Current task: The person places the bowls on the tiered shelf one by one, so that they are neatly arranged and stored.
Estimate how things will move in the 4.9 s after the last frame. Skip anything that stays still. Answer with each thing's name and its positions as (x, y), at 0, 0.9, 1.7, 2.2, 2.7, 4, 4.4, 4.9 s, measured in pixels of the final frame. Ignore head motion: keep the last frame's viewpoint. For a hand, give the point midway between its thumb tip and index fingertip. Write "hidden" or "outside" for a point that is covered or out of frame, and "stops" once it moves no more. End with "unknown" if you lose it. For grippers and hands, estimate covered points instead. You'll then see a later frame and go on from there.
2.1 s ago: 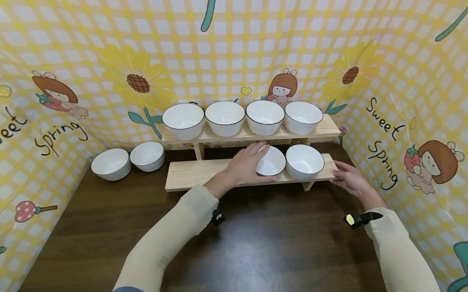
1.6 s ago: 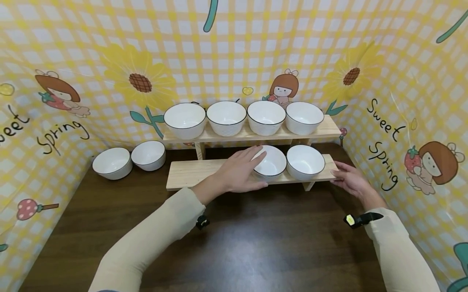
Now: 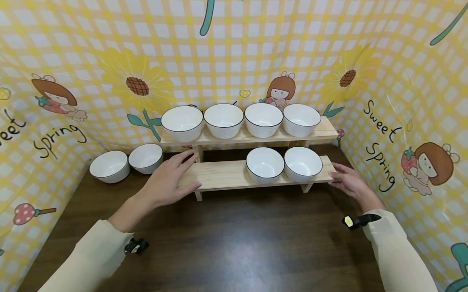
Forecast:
left hand: (193, 168) (143, 161) (106, 151) (98, 158) (103, 162) (106, 164) stops

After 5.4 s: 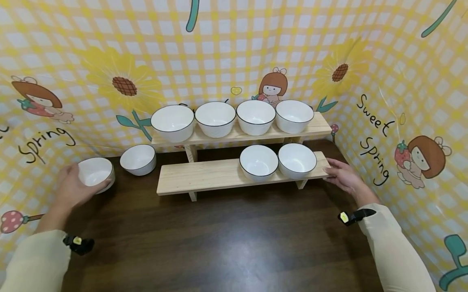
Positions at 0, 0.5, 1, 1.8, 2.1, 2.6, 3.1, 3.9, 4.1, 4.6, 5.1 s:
white bowl with dark rim: (96, 175) (94, 177) (96, 182) (107, 185) (111, 185) (125, 182) (138, 177) (160, 173) (167, 171) (180, 169) (193, 167)
left hand: (87, 170) (85, 173) (88, 178) (101, 183) (106, 182) (119, 180) (134, 176) (156, 171) (162, 170) (175, 168) (187, 165)

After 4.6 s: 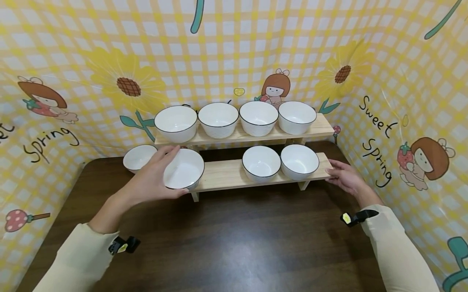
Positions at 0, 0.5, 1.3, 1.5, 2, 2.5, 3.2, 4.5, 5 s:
white bowl with dark rim: (183, 170) (196, 167) (212, 167) (216, 167) (220, 167) stops
left hand: (178, 168) (190, 165) (205, 164) (208, 165) (213, 164) (215, 166) (215, 164) (215, 161) (209, 163)

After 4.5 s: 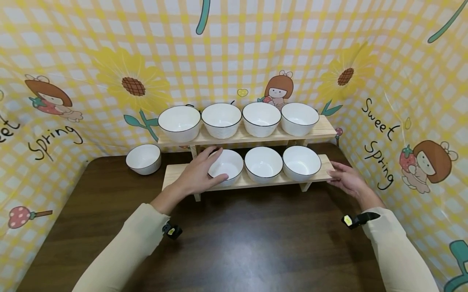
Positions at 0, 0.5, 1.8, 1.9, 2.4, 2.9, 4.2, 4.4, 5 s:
left hand: (218, 161) (212, 163) (176, 167) (173, 167) (152, 160) (144, 154) stops

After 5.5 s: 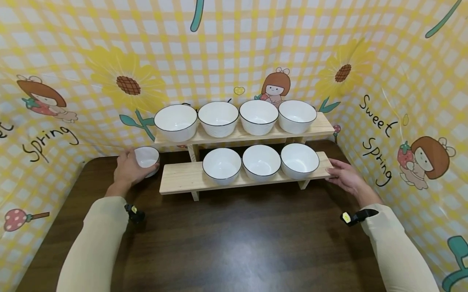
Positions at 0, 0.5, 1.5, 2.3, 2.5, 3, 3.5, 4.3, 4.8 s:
white bowl with dark rim: (144, 161) (142, 163) (138, 166) (138, 170) (138, 171) (144, 172) (157, 172) (180, 173) (184, 171)
left hand: (140, 156) (138, 157) (134, 160) (134, 164) (135, 164) (140, 167) (153, 170) (175, 170) (180, 168)

